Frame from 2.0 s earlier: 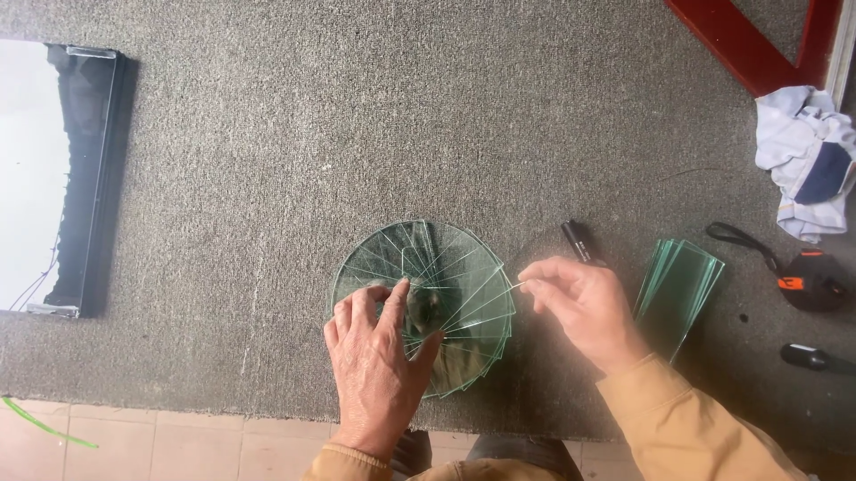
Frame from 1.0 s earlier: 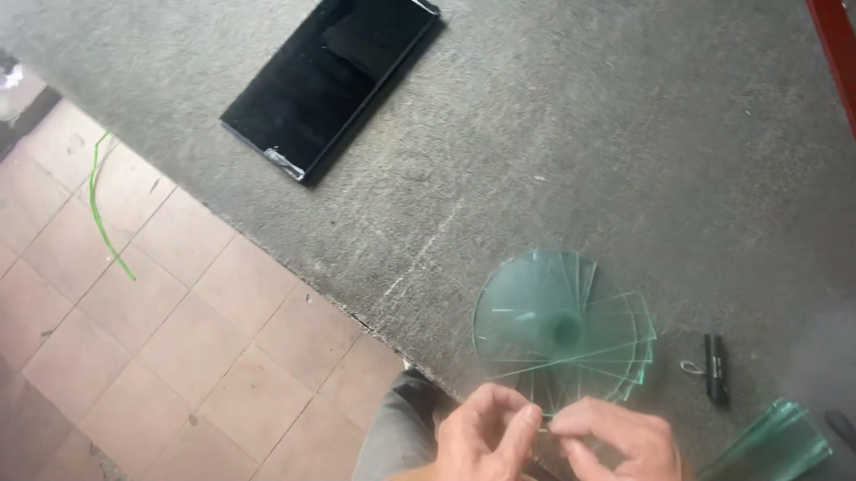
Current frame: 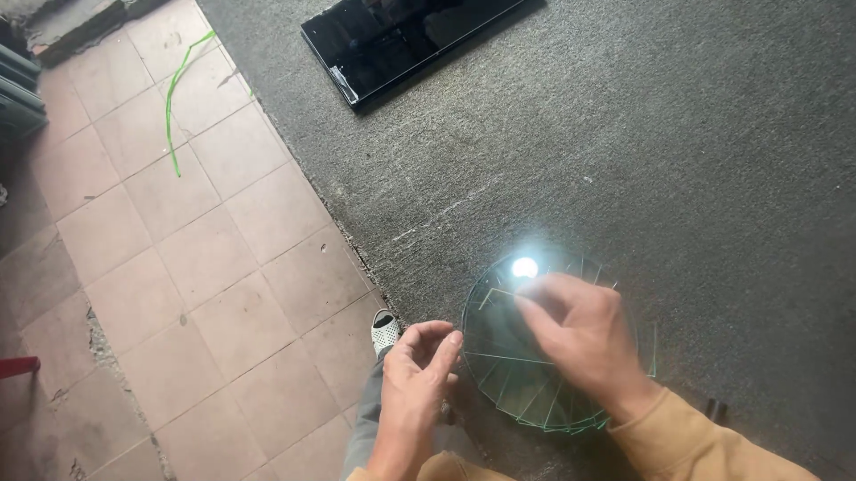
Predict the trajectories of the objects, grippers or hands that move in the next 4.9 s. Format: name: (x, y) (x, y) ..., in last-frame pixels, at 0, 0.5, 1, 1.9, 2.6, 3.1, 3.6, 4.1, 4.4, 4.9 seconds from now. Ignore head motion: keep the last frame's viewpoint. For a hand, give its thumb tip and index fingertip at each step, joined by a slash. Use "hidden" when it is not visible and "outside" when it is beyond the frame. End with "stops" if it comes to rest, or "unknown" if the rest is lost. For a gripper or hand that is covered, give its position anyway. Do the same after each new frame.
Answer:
thin L-shaped stick: (494, 290) (489, 283) stops
left hand: (458, 337)/(454, 331) (474, 330)/(472, 328) (475, 333)/(472, 330) (471, 328)/(467, 321) (472, 331)/(470, 322) (472, 329)/(469, 321) (470, 325)/(470, 321) (454, 314)/(468, 321) (457, 316)/(464, 313) (443, 304)/(474, 298)
right hand: (511, 301)/(511, 305) (509, 291)/(508, 297) (507, 290)/(506, 302) (510, 281)/(510, 292) stops

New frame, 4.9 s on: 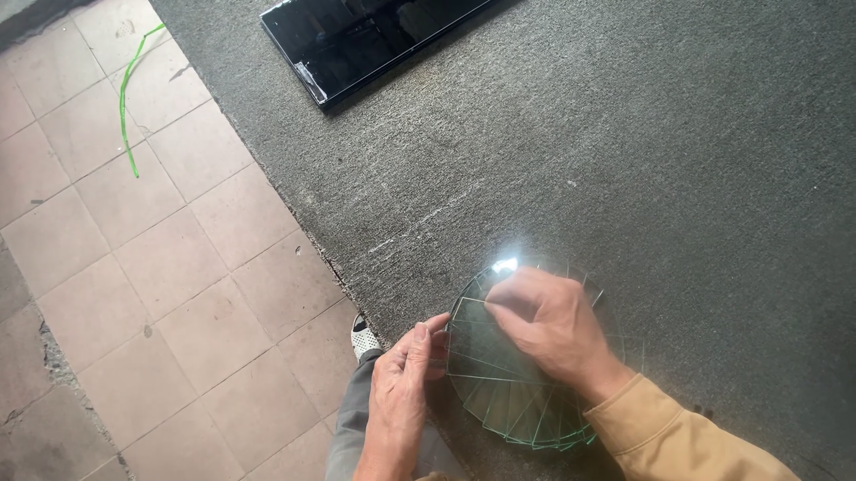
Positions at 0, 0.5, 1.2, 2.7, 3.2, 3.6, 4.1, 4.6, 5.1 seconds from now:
thin L-shaped stick: (465, 298) (465, 299) (467, 300) (669, 404) (640, 421) (632, 417) (630, 411) stops
left hand: (419, 327)/(452, 316) (416, 328)/(451, 319) (409, 323)/(451, 319) (558, 452)/(558, 403) (600, 395)/(609, 333) (606, 387)/(607, 325) (604, 387)/(607, 326) stops
right hand: (488, 301)/(490, 316) (487, 302)/(490, 317) (487, 304)/(490, 313) (694, 437)/(685, 442) (663, 448)/(664, 456) (654, 440)/(657, 447) (654, 430)/(657, 441) stops

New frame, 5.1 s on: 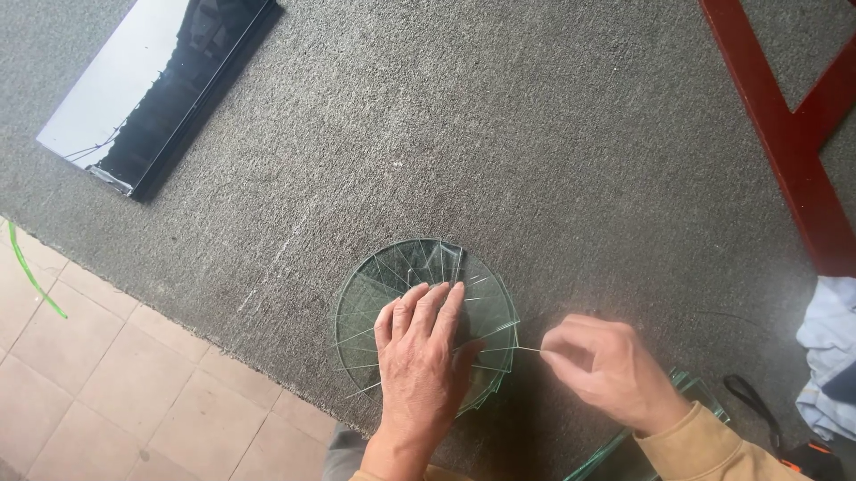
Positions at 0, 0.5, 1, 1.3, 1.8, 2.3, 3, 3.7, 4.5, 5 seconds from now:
left hand: (483, 342)/(459, 289) (478, 340)/(439, 290) (338, 382)/(312, 371) (350, 377)/(338, 370) (352, 373)/(345, 369) (351, 369)/(346, 363) stops

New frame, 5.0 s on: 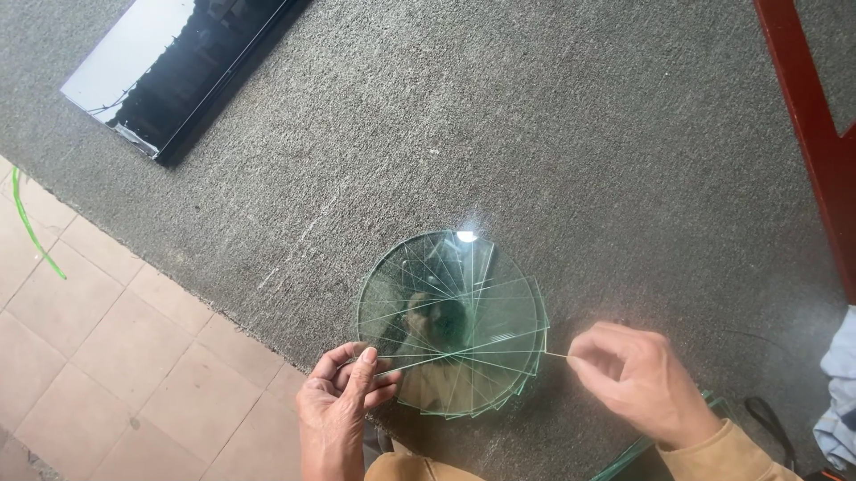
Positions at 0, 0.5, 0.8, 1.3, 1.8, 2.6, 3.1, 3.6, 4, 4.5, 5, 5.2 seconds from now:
thin L-shaped stick: (547, 353) (460, 304) (359, 304) (357, 304) stops
clear rectangular glass strip: (452, 329) (432, 334) (415, 338) (411, 339) (431, 334) (422, 337) (425, 337) (419, 340) stops
left hand: (370, 351)/(367, 348) (375, 348)/(374, 342) (363, 345)/(375, 338) (371, 346)/(377, 342) stops
right hand: (570, 362)/(578, 375) (492, 315)/(491, 320) (385, 305)/(390, 318) (382, 305)/(385, 314) (374, 302)/(382, 315) stops

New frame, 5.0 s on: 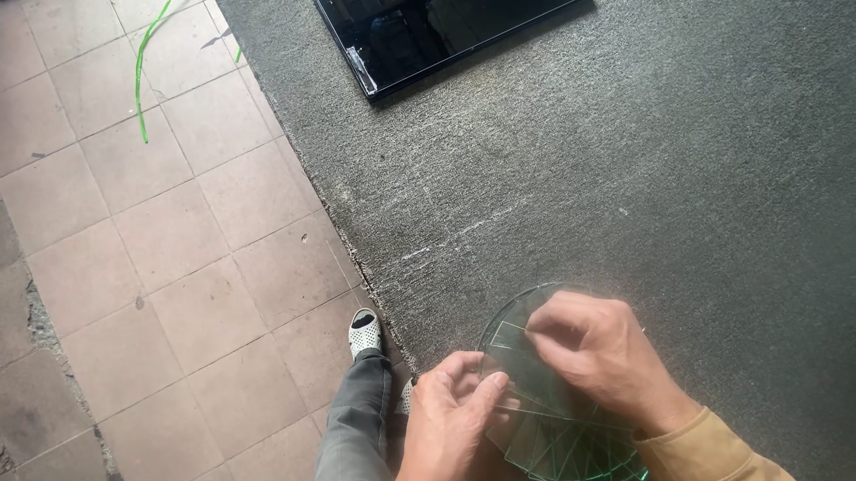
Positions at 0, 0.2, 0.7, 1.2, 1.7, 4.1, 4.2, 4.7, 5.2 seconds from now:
thin L-shaped stick: (504, 322) (504, 322) (507, 318) (520, 318) (520, 319) (674, 469) (681, 466) stops
clear rectangular glass strip: (571, 395) (571, 396) (576, 385) (589, 378) (590, 380) (574, 385) stops
left hand: (504, 376)/(501, 366) (502, 376)/(501, 366) (466, 350)/(465, 334) (484, 313)/(502, 323) (476, 303)/(504, 323) outside outside/(610, 473) outside outside/(664, 464)
right hand: (530, 333)/(533, 344) (531, 333)/(533, 345) (528, 327)/(534, 337) (537, 327)/(541, 341) (537, 326)/(540, 340) outside outside outside/(674, 474) (684, 476)/(679, 480)

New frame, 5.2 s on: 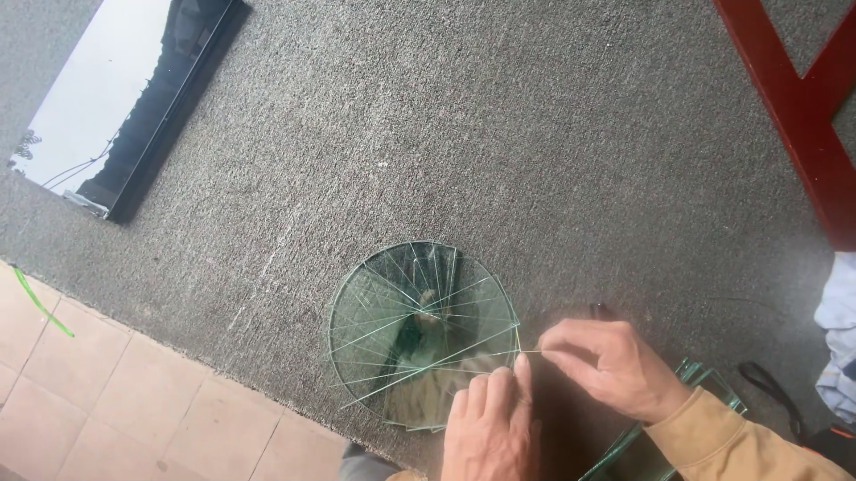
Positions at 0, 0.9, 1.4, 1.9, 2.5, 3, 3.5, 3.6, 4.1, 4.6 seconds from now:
thin L-shaped stick: (522, 351) (520, 350) (520, 348) (618, 289) stops
small black flashlight: (601, 313) (601, 313) (601, 313) (596, 336) (612, 370) (448, 369) (460, 356) (457, 355) (452, 349) (452, 349)
right hand: (542, 354)/(543, 360) (541, 352)/(543, 357) (542, 352)/(544, 358) (607, 321)/(616, 326) (617, 399)/(625, 378) (438, 393)/(449, 367) (431, 371)/(442, 348) (427, 372)/(440, 347) (430, 402)/(482, 345) (555, 386)/(560, 382)

